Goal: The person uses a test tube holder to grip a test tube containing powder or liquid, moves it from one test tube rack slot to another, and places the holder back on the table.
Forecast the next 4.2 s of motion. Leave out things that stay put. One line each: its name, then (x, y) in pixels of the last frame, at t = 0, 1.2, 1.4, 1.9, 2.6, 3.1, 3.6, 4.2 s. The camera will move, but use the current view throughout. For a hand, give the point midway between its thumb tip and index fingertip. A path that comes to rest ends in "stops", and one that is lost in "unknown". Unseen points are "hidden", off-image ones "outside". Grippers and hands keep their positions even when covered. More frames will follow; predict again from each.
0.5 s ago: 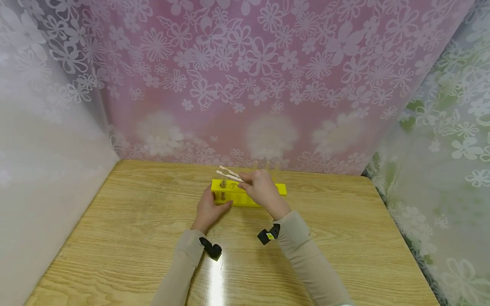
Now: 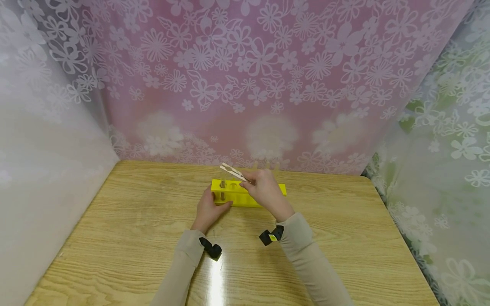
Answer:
wooden test tube holder clamp: (238, 175) (258, 175) (264, 174) (282, 178) (308, 189) (314, 199) (318, 206) (315, 209)
right hand: (244, 178) (262, 179) (267, 178) (285, 182) (308, 191) (314, 201) (319, 208) (320, 211)

